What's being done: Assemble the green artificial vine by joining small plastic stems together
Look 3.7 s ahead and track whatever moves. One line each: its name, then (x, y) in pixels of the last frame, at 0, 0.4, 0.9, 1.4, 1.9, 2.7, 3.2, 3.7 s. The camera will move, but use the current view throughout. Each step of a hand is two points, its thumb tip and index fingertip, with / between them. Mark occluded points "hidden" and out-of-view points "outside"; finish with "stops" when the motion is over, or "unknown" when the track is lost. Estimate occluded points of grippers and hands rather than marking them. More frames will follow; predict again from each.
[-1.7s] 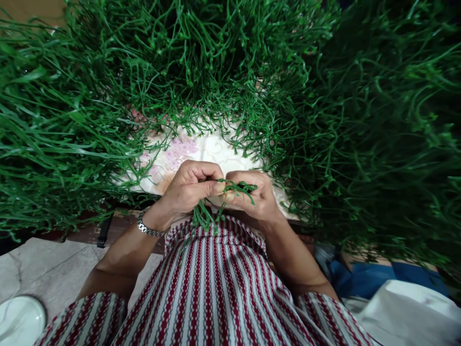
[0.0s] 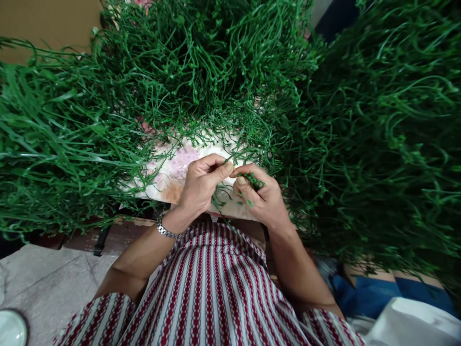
green artificial vine sprig: (220, 185) (221, 187) (221, 190) (221, 191) (218, 188) (219, 206) (218, 206) (210, 216)
bunch of small green plastic stems: (253, 181) (244, 188) (245, 188) (243, 192) (235, 200) (247, 203) (252, 203) (278, 202)
left hand: (236, 166)/(231, 173) (237, 167)/(234, 169) (226, 185)/(223, 180) (221, 189)/(222, 188) (224, 192)/(212, 197) (231, 206)/(225, 212) (230, 204)/(226, 208) (227, 202)/(221, 209)
right hand: (237, 180)/(233, 180) (224, 188)/(224, 188) (225, 190)/(226, 184) (226, 195)/(226, 194) (234, 198)/(227, 192) (231, 210)/(231, 216) (238, 206)/(234, 212) (281, 180)/(274, 195)

